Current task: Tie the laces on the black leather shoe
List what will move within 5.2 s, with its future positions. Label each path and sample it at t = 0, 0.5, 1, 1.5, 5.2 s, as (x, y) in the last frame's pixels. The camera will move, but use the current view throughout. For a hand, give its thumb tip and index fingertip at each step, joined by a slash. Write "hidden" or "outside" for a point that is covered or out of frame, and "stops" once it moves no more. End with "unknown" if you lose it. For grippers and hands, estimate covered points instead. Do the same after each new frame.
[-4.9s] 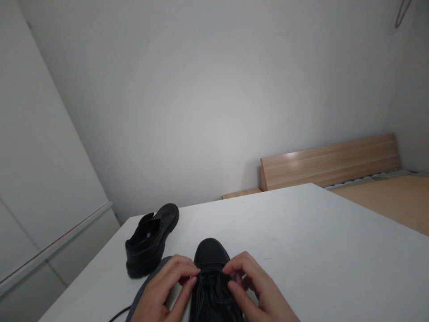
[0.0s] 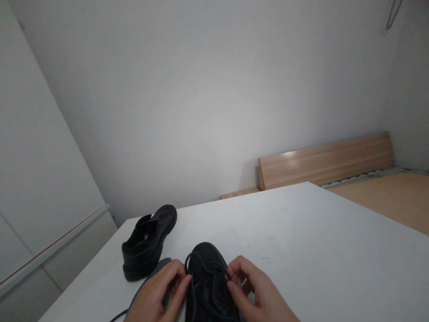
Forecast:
black shoelace: (207, 273) (209, 274) (210, 272) (209, 271) (207, 283)
right hand: (226, 286)/(227, 285) (238, 261)/(241, 274) (259, 246)/(255, 257) (251, 256)/(245, 264) (256, 273)/(220, 268)

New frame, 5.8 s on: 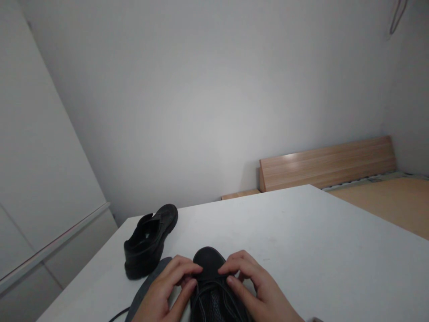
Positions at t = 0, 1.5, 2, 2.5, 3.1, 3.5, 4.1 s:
black shoelace: (211, 283) (213, 286) (213, 282) (211, 275) (215, 269) (218, 263) (216, 258)
right hand: (228, 277)/(218, 276) (232, 294)/(240, 292) (222, 281)/(232, 279) (234, 261)/(237, 271) (225, 280)/(230, 283) (234, 256)/(230, 257) (253, 245)/(244, 259)

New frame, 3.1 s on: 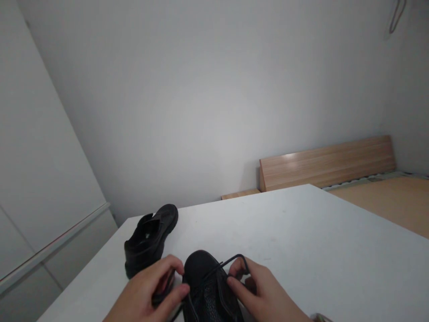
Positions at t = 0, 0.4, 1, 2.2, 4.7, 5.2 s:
black leather shoe: (208, 290) (208, 290) (208, 290) hidden (216, 295) (210, 291)
black shoelace: (216, 269) (218, 263) (216, 258) (164, 259) outside outside
left hand: (188, 281)/(183, 279) (182, 296)/(171, 312) (170, 267)/(161, 283) (180, 305)/(181, 275) (135, 238)/(137, 251) (181, 275)/(181, 285)
right hand: (226, 280)/(230, 283) (234, 255)/(230, 256) (253, 245)/(244, 258) (139, 299)/(177, 224) outside unknown

